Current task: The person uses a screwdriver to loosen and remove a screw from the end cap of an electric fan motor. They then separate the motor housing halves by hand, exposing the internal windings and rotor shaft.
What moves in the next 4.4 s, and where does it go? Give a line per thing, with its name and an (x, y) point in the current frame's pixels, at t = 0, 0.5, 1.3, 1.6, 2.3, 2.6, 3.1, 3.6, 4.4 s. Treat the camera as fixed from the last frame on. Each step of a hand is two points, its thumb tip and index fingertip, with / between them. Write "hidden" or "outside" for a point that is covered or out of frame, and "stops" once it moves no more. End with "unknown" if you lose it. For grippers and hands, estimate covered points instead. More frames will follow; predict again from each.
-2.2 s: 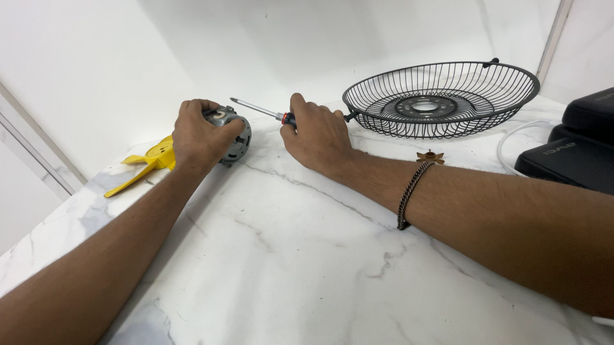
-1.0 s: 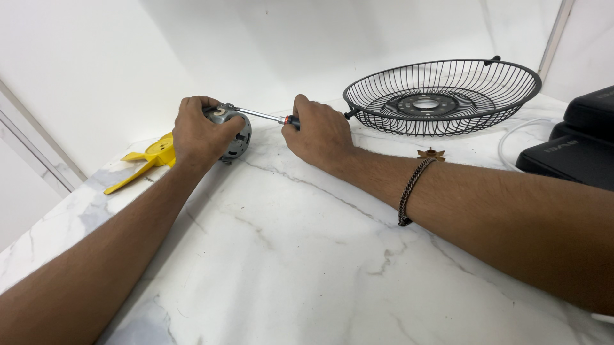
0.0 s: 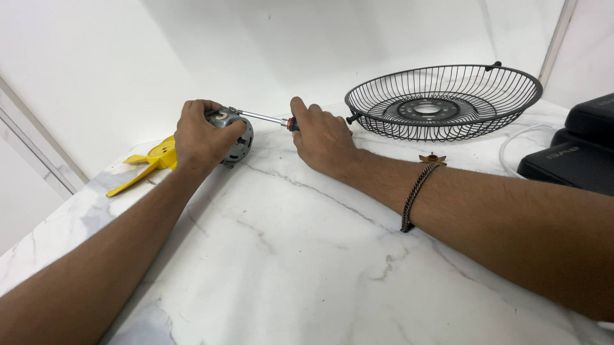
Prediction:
right hand: (299, 136)/(302, 120) (287, 124)/(305, 132) (294, 126)/(311, 138) (297, 140)/(303, 123) (292, 136)/(305, 136) (292, 138)/(303, 136) (287, 132)/(301, 140) (288, 134)/(301, 141) (288, 142)/(301, 143)

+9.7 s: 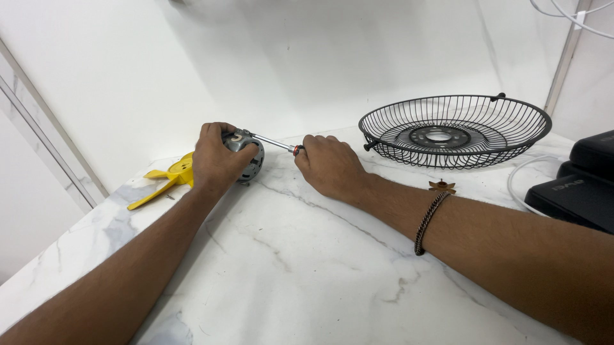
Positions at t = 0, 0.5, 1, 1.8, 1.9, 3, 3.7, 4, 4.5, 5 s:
right hand: (303, 154)/(315, 163) (301, 153)/(313, 159) (306, 158)/(315, 157) (305, 157)/(314, 157) (305, 157)/(315, 157) (306, 158)/(314, 158) (302, 156)/(312, 151) (303, 161)/(310, 146) (304, 154)/(315, 158) (301, 151)/(315, 164)

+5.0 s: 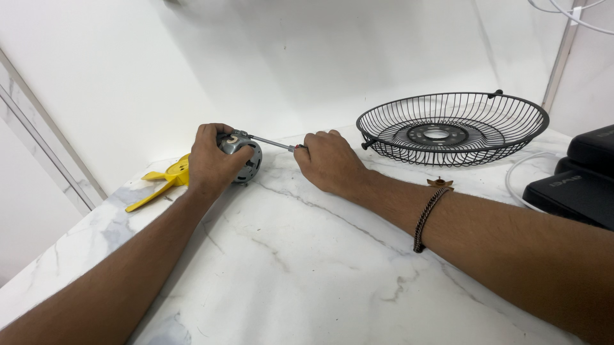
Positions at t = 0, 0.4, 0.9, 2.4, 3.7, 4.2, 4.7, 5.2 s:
screwdriver with red and black handle: (295, 149) (295, 150) (297, 149) (297, 149) (296, 149) (297, 150) (297, 152) (326, 163)
gray metal fan motor: (237, 157) (238, 157) (239, 158) (238, 157) (238, 157) (236, 158) (237, 158) (258, 163)
left hand: (250, 152)/(227, 135) (250, 152)/(228, 136) (250, 150)/(232, 140) (250, 150)/(231, 138) (249, 150)/(229, 136) (248, 150)/(228, 136) (247, 150)/(229, 136) (271, 153)/(250, 138)
right hand: (299, 151)/(313, 164) (301, 158)/(312, 155) (302, 155)/(316, 160) (305, 160)/(312, 150) (303, 159)/(316, 159) (304, 161)/(310, 151) (308, 160)/(309, 146) (282, 142)/(293, 153)

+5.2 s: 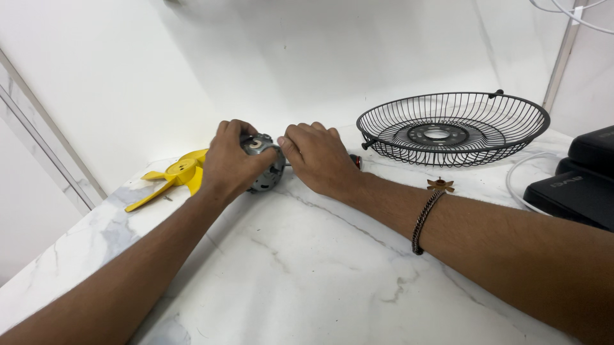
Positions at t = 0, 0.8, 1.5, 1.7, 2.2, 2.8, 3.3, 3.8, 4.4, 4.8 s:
screwdriver with red and black handle: (326, 163) (308, 167) stops
gray metal fan motor: (258, 163) (272, 166) (272, 167) (270, 167) (261, 170) stops
left hand: (272, 153)/(250, 138) (292, 165)/(264, 142) (292, 163)/(265, 144) (291, 165)/(264, 145) (252, 138)/(257, 147) (261, 135)/(266, 150) (258, 136)/(264, 148) (257, 135)/(264, 149) (252, 136)/(256, 149) (254, 140)/(263, 151)
right hand: (282, 142)/(293, 154) (286, 141)/(293, 145) (280, 138)/(285, 143) (285, 139)/(294, 146) (277, 139)/(288, 147) (278, 140)/(284, 146) (280, 139)/(288, 144) (280, 139)/(287, 148) (273, 141)/(282, 146) (278, 142)/(291, 146)

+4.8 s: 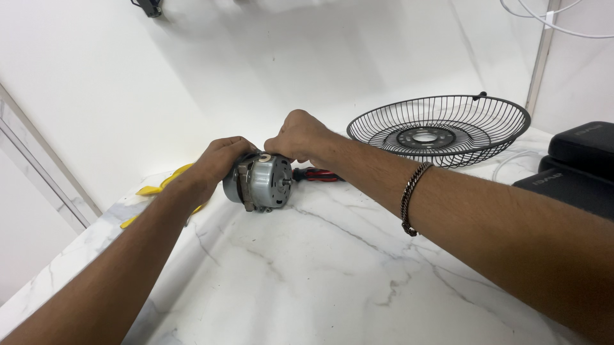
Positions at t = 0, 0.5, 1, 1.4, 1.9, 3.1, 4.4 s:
right hand: (271, 151)/(284, 154) (273, 144)/(276, 158) (281, 144)/(282, 157) (280, 151)/(286, 166) (280, 156)/(281, 167) stops

